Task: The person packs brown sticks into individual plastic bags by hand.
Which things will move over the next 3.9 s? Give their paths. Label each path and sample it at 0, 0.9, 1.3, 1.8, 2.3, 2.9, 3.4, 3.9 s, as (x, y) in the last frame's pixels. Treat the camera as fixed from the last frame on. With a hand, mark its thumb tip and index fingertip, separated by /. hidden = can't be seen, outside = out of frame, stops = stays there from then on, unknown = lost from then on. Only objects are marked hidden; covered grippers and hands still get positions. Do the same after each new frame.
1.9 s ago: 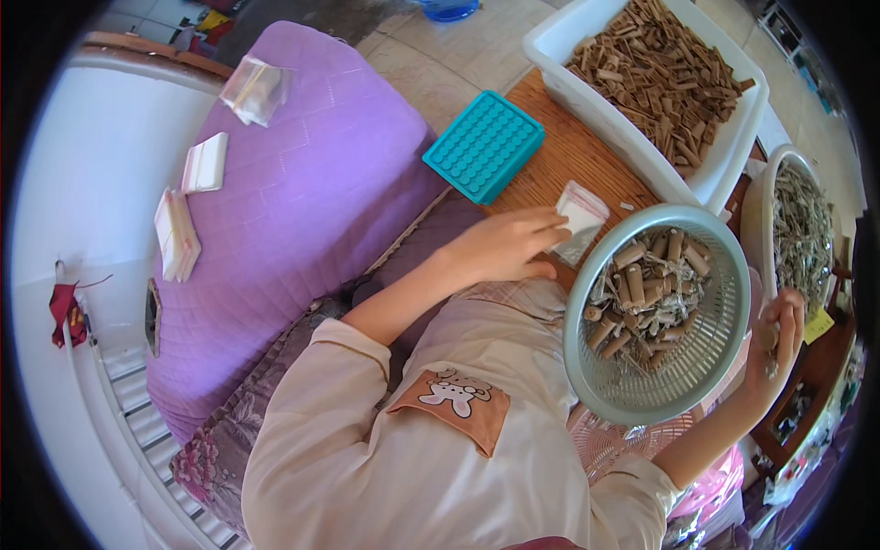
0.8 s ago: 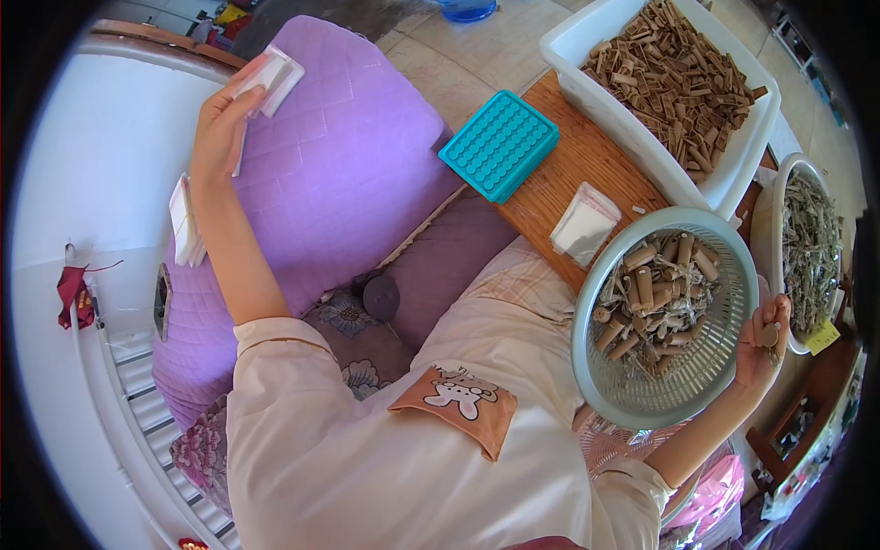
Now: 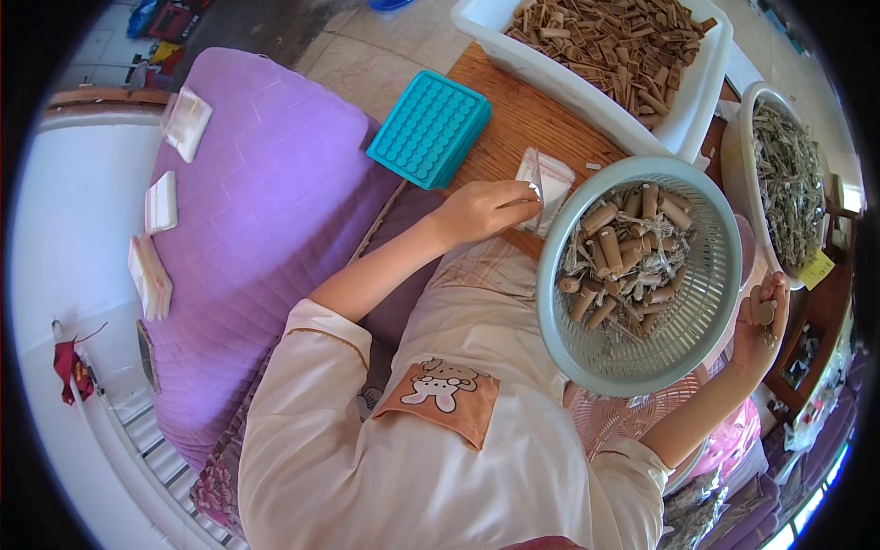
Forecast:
brown stick with foil tassel: (763, 313) (724, 283) (722, 269) (709, 264) (668, 252) (683, 309) (643, 305) (647, 303)
clear plastic bag: hidden hidden (537, 187) (530, 188) (624, 315) (617, 280) (597, 292) (613, 302)
left hand: (525, 216)/(533, 209) (526, 196)/(526, 183) (522, 192)/(519, 162) (510, 177)/(507, 166) (607, 320)/(615, 282) (594, 299)/(600, 262) (602, 311)/(614, 268) (621, 328)/(634, 278)
right hand: (780, 292)/(775, 274) (737, 290)/(735, 266) (729, 288)/(729, 261) (716, 282)/(716, 256) (679, 272)/(680, 242) (675, 321)/(700, 305) (643, 320)/(658, 293) (636, 319)/(656, 286)

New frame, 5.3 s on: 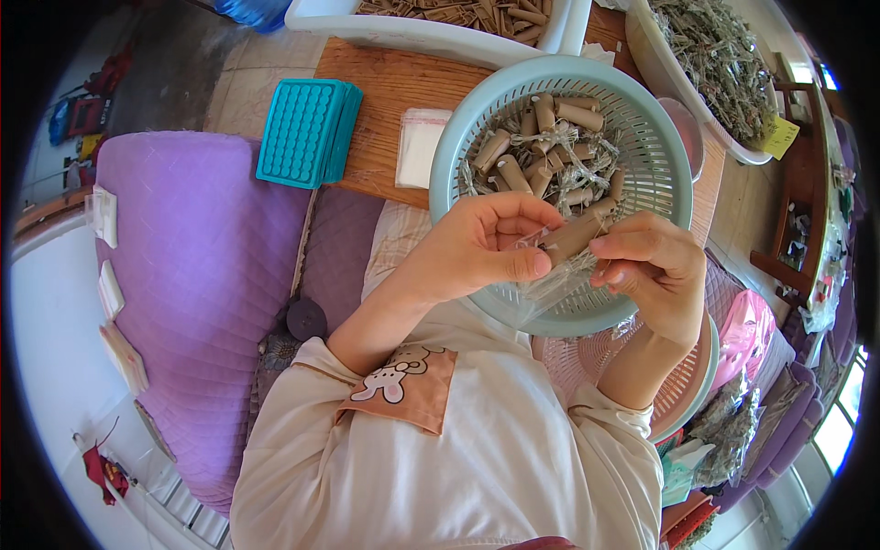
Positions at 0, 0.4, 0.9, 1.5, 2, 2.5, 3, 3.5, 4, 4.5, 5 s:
brown stick with foil tassel: (571, 238) (574, 244) (570, 250) (526, 265) (535, 243) (535, 261) (538, 258) (531, 266) (532, 253) (544, 275) (556, 264)
clear plastic bag: (547, 272) (553, 279) (554, 283) (542, 262) (540, 230) (537, 259) (543, 253) (536, 264) (532, 253) (544, 272) (558, 262)
left hand: (549, 266)/(559, 221) (553, 276)/(565, 231) (556, 280)/(569, 226) (540, 238)/(544, 185) (519, 226)/(495, 178) (529, 229)/(530, 214) (549, 248)/(544, 225) (547, 233)/(541, 207) (524, 213)/(532, 196) (450, 135)/(460, 127) (536, 236)/(527, 234)
right hand: (599, 278)/(598, 250) (591, 267)/(600, 243) (587, 261)/(594, 221) (577, 311)/(558, 223) (554, 232)/(548, 183) (548, 226)/(539, 202) (567, 213)/(555, 204) (553, 214)/(530, 199) (548, 227)/(544, 212) (568, 247)/(564, 238) (600, 225)/(580, 224)

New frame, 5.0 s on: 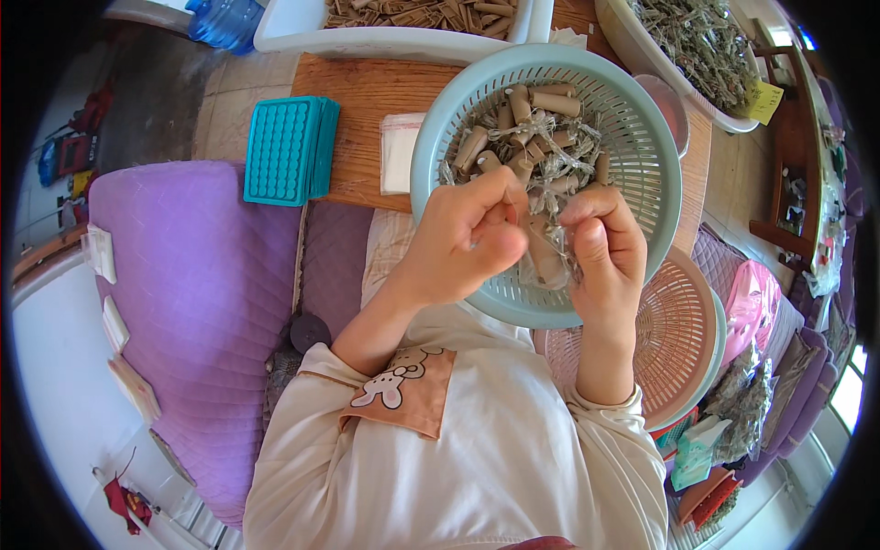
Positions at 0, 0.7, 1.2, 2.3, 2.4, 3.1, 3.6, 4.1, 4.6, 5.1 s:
brown stick with foil tassel: (545, 257) (533, 256) (617, 342) hidden hidden hidden hidden hidden hidden hidden
clear plastic bag: (546, 254) (543, 269) (617, 342) hidden hidden hidden hidden hidden hidden hidden
brown stick with foil tassel: hidden hidden hidden (623, 161) (606, 169) (557, 207) (518, 201) (552, 180) stops
clear plastic bag: hidden hidden hidden hidden hidden hidden hidden hidden (413, 150) (389, 139)
left hand: (519, 231)/(511, 229) (521, 245)/(516, 243) (473, 214)/(468, 207) (538, 243)/(531, 204) (544, 249)/(543, 216) (485, 188)/(467, 199) (516, 243)/(494, 233) (427, 158)/(407, 155) (404, 157)/(389, 143) (385, 147)/(374, 143)
right hand: (584, 213)/(563, 214) (553, 254)/(601, 260) (624, 320)/(621, 281) (623, 199)/(584, 149) (610, 203)/(572, 155) (528, 216)/(541, 183) (532, 214)/(515, 182) (556, 198)/(546, 161) stops

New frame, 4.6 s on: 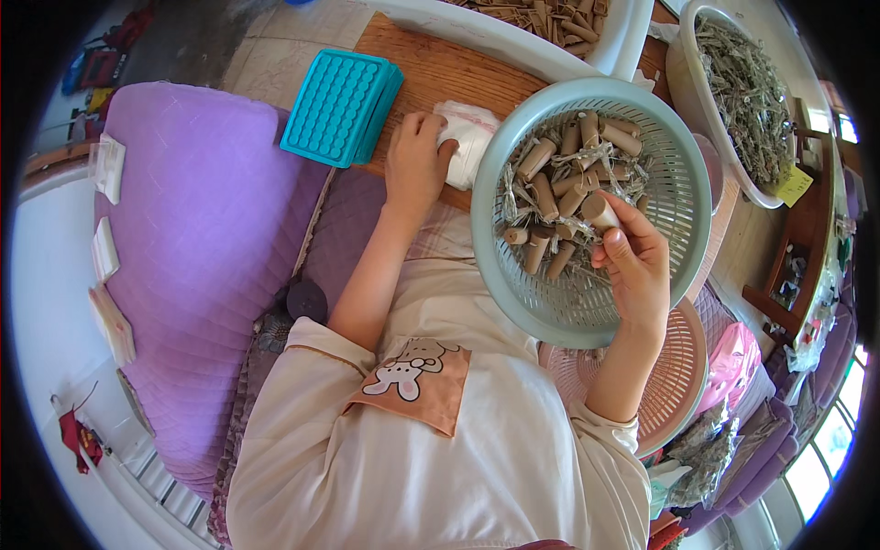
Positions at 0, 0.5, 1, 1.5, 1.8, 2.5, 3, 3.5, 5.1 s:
brown stick with foil tassel: (601, 213) (599, 209) (601, 199) (555, 220) (555, 229) (539, 258) (557, 262) (529, 292) (540, 263)
clear plastic bag: (465, 142) (446, 124) (440, 178) (504, 226) (522, 236) (546, 251) (559, 255) (538, 285) (541, 257)
left hand: (454, 146)/(443, 129) (440, 132)/(429, 124) (472, 199)/(458, 161) (517, 257)/(515, 204) (540, 261)/(539, 214) (553, 259)/(553, 226) (566, 304)/(557, 236) (538, 335)/(525, 283) (534, 235)/(551, 215)
right hand: (605, 227)/(599, 194) (603, 223)/(598, 189) (603, 222)/(618, 176) (579, 227)/(578, 199) (580, 235)/(575, 206) (542, 285)/(556, 233) (557, 285)/(558, 221) (537, 320)/(555, 240) (548, 250)/(546, 222)

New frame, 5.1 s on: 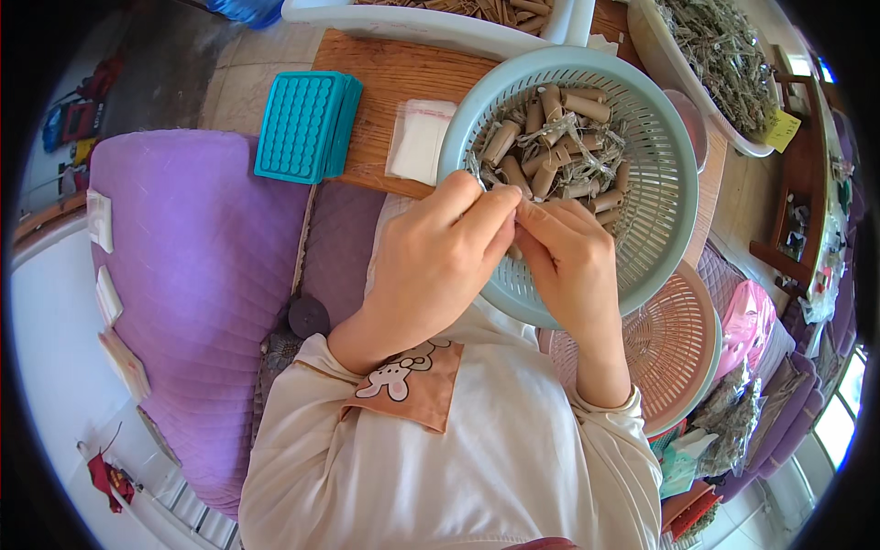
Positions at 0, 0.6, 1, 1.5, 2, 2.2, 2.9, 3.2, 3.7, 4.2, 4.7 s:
brown stick with foil tassel: (514, 247) (533, 244) (544, 241) (560, 255) (605, 304) (614, 343) hidden hidden hidden hidden hidden
clear plastic bag: (514, 242) (534, 236) (548, 238) (568, 250) (605, 304) (614, 343) hidden hidden hidden hidden hidden
brown stick with foil tassel: hidden hidden hidden hidden hidden hidden (544, 181) (559, 202) (576, 234) (596, 241) (577, 234)
left hand: (501, 220)/(513, 197) (390, 121)/(395, 109) (513, 217)/(518, 219) (537, 212)/(528, 214) (512, 206)/(499, 201) (466, 160)/(452, 161) (524, 191)/(500, 172) (538, 197)/(519, 163) (529, 206)/(524, 205) (529, 243)/(517, 242) (534, 261)/(529, 249)
right hand: (521, 234)/(514, 206) (542, 243)/(536, 215) (568, 228)/(567, 199) (596, 202)/(580, 192) (593, 314)/(615, 305) (633, 369)/(633, 322) (542, 192)/(556, 173) (556, 210)/(563, 185) (600, 230)/(570, 189) (626, 257)/(554, 226) (621, 260)/(567, 203)

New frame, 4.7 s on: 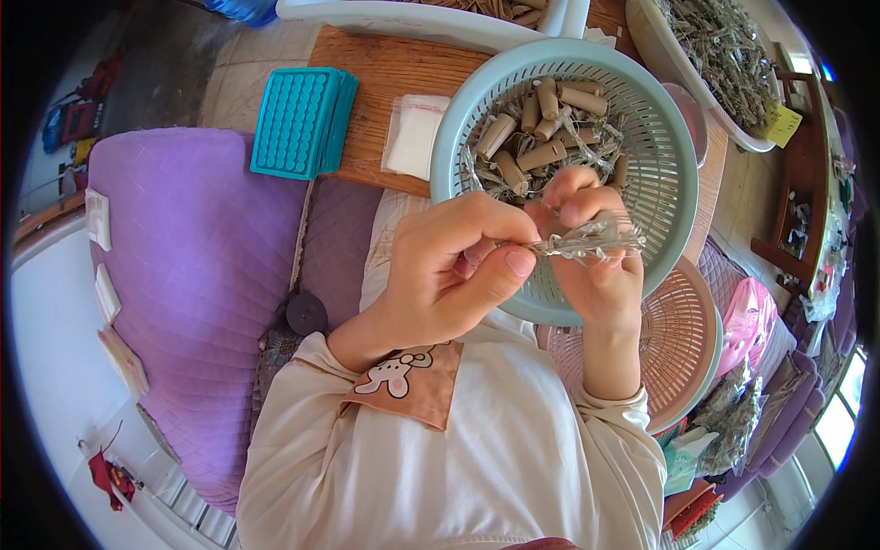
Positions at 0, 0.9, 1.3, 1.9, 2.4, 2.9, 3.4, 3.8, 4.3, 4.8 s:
brown stick with foil tassel: (571, 227) (563, 171) (564, 175) (557, 171) (551, 170) (557, 174) (552, 182) (555, 180) (555, 180) (530, 246)
clear plastic bag: hidden hidden (432, 131) (426, 130) (420, 129) (411, 122) (400, 117) (388, 119) (394, 115) (446, 138)
left hand: (527, 254)/(521, 242) (445, 150)/(419, 142) (431, 145)/(415, 122) (402, 126)/(391, 120) (389, 119)/(387, 118) (377, 112)/(377, 105) (376, 107)/(386, 109) (386, 107)/(367, 103) (405, 112)/(375, 80) (437, 162)/(439, 109)
right hand: (617, 253)/(562, 196) (574, 203)/(572, 161) (578, 199)/(576, 159) (576, 192)/(569, 159) (568, 192)/(562, 158) (578, 187)/(567, 158) (582, 184)/(563, 162) (584, 184)/(567, 161) (583, 184)/(567, 161) (563, 235)/(537, 151)

